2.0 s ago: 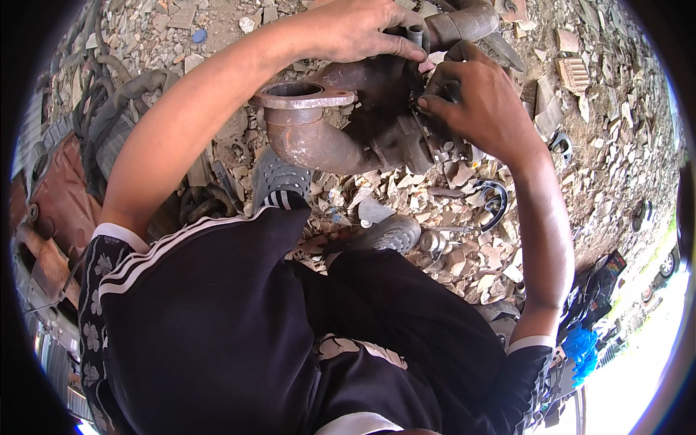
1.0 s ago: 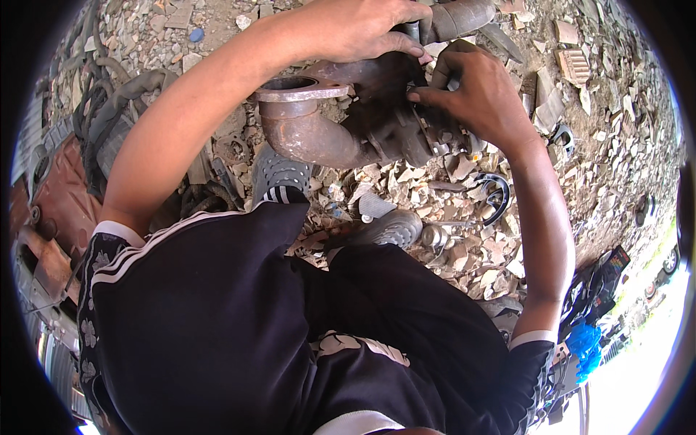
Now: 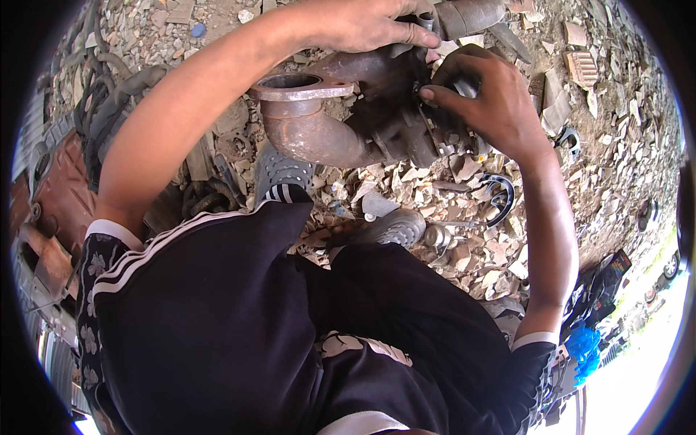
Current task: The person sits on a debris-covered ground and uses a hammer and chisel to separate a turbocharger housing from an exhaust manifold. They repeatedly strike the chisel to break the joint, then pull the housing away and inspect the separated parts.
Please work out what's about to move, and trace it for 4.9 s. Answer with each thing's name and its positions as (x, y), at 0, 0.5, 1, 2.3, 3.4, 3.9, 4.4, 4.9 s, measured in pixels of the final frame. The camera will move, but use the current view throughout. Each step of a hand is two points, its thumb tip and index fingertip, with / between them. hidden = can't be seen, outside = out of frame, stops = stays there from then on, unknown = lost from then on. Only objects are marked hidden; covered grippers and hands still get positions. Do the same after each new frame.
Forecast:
left hand: (442, 44)/(431, 39) (445, 42)/(431, 24) (428, 50)/(427, 25) (443, 65)/(444, 28) (459, 54)/(447, 26) (472, 48)/(451, 29) (470, 48)/(452, 29) unknown
right hand: (433, 90)/(451, 83) (436, 90)/(446, 79) (433, 94)/(438, 80) (435, 98)/(445, 85) (455, 90)/(446, 80) (451, 92)/(447, 81) (439, 91)/(448, 82) (434, 91)/(451, 81)

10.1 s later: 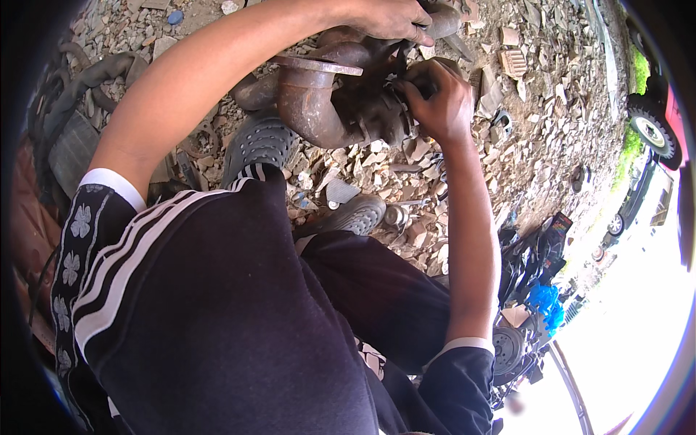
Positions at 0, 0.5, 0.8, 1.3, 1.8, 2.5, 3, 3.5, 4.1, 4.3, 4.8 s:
left hand: (427, 44)/(414, 32) (429, 45)/(416, 31) (429, 43)/(416, 31) (422, 43)/(414, 34) (418, 45)/(406, 22) (402, 55)/(406, 49) (402, 55)/(406, 53) (413, 52)/(408, 51) (412, 46)/(411, 45) (411, 50)/(411, 48) (400, 57)/(401, 48)
right hand: (404, 82)/(415, 78) (405, 82)/(415, 78) (411, 82)/(416, 76) (418, 85)/(414, 73) (406, 87)/(409, 77) (422, 85)/(412, 74) (415, 88)/(413, 78) (413, 81)/(415, 76) (405, 82)/(413, 75) (407, 81)/(414, 74) (421, 192)/(421, 188)

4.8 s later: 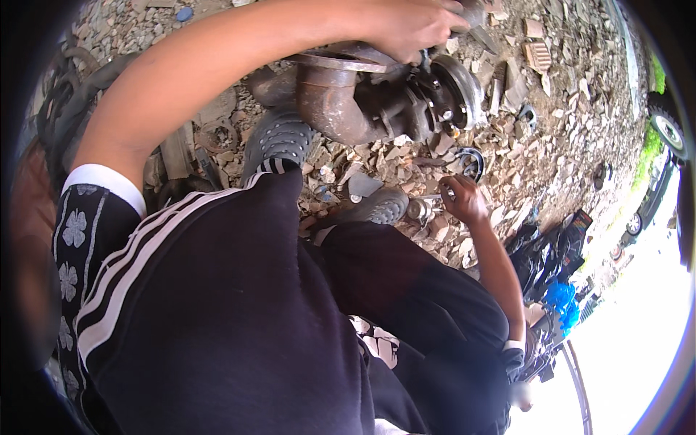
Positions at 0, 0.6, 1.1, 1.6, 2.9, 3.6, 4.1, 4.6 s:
silver wrench: (431, 197) (435, 193) (497, 122) (494, 133) (491, 110) (478, 130) (473, 127) (473, 127)
left hand: (422, 48)/(422, 39) (426, 41)/(430, 33) (420, 43)/(433, 36) (403, 51)/(429, 39) (446, 47)/(455, 2) (440, 52)/(462, 19) outside (214, 170)/(205, 155)
right hand: (445, 186)/(445, 181) (443, 192)/(449, 187) (513, 140)/(510, 128) (479, 167)/(486, 159) (480, 119)/(493, 110) (468, 152)/(477, 139) (422, 166)/(423, 155) (393, 162)/(393, 151)

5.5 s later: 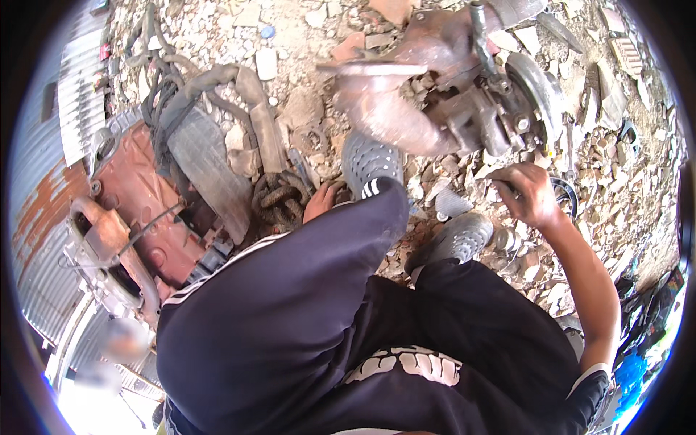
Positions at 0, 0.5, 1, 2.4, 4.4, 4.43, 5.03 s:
left hand: (345, 200)/(344, 186) (355, 196)/(350, 172) (349, 189)/(344, 175) (273, 72)/(280, 46) unknown
right hand: (500, 185)/(497, 178) (514, 188)/(510, 180) (506, 177)/(505, 170) (586, 201)/(588, 195) outside/(588, 413) outside/(581, 434) (431, 427)/(477, 411)

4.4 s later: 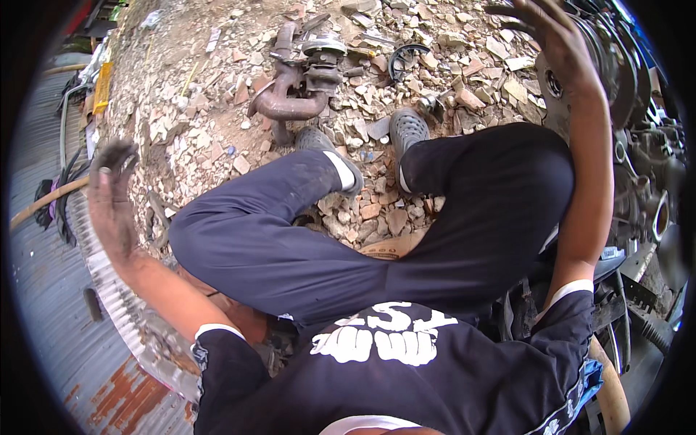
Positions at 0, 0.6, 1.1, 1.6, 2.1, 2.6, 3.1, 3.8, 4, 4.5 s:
left hand: (103, 170)/(116, 142) (268, 222)/(250, 181) (206, 248)/(184, 210) (245, 165)/(227, 147) (208, 156)/(204, 147) (214, 162)/(204, 135) (250, 139)/(236, 118) (265, 135)/(247, 118) (254, 133)/(238, 116) (197, 179)/(187, 162)
right hand: outside (394, 118)/(405, 86) (336, 112)/(344, 80) (372, 151)/(373, 133) (336, 193)/(340, 175) (337, 172)/(355, 157) (361, 178)/(367, 159) (328, 141)/(333, 118) (338, 128)/(338, 94) (324, 26)/(328, 16)

